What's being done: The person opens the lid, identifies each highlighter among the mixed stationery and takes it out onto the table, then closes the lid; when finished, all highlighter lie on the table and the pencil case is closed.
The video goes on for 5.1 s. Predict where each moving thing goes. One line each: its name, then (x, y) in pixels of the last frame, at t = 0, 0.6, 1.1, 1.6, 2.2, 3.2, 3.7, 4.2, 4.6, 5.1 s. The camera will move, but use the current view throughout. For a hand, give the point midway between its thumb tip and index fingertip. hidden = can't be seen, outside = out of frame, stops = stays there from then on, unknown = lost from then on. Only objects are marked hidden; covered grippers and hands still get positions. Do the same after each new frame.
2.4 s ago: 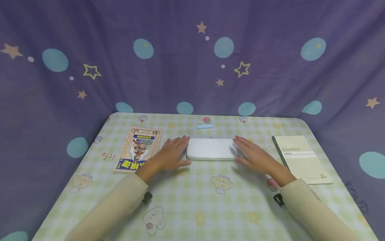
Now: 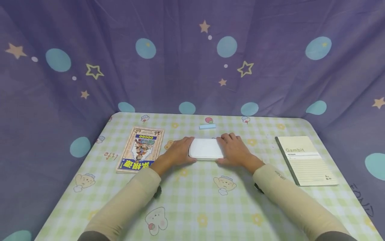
right hand: (212, 148) (213, 149) (212, 149) (213, 149) (213, 150) (221, 149) (224, 146) (228, 140) (228, 134) (228, 131)

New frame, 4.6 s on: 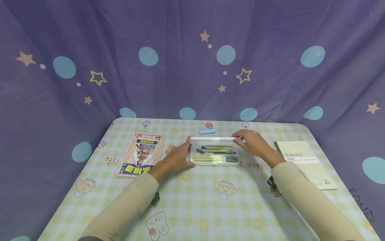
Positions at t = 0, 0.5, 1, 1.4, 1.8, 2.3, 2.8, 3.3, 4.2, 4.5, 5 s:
right hand: (228, 139) (227, 135) (230, 130) (232, 128) (233, 128) (232, 129) (233, 132) (231, 141) (222, 151) stops

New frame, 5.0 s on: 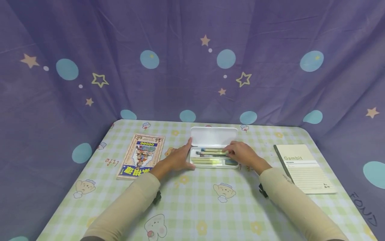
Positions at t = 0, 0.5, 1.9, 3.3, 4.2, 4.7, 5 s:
pale yellow highlighter: (215, 153) (216, 152) (223, 151) (243, 152) (252, 152) stops
right hand: (220, 154) (222, 152) (225, 152) (248, 155) (258, 154) stops

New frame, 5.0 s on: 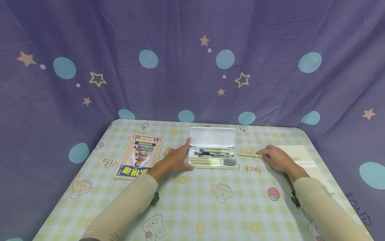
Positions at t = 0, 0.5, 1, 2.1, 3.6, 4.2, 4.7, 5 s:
right hand: (255, 155) (255, 155) (256, 155) (242, 150) (222, 152) stops

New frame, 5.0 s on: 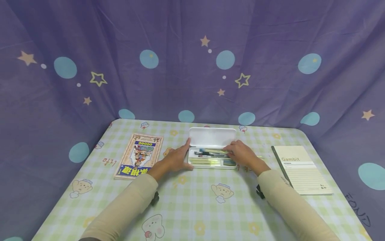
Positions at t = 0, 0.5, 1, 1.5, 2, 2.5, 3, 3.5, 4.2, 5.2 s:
pale yellow highlighter: (216, 151) (218, 151) (222, 151) (227, 150) (235, 151) (244, 153) (249, 156) stops
right hand: (221, 153) (222, 153) (226, 152) (232, 152) (239, 153) (249, 154) (255, 157) stops

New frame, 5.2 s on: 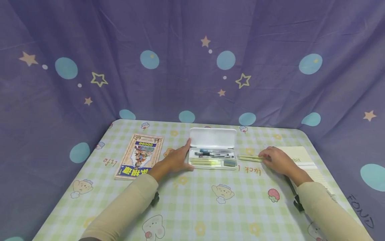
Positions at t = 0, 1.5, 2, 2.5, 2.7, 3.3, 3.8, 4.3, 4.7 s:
right hand: (257, 158) (225, 158) (216, 159) (213, 162) stops

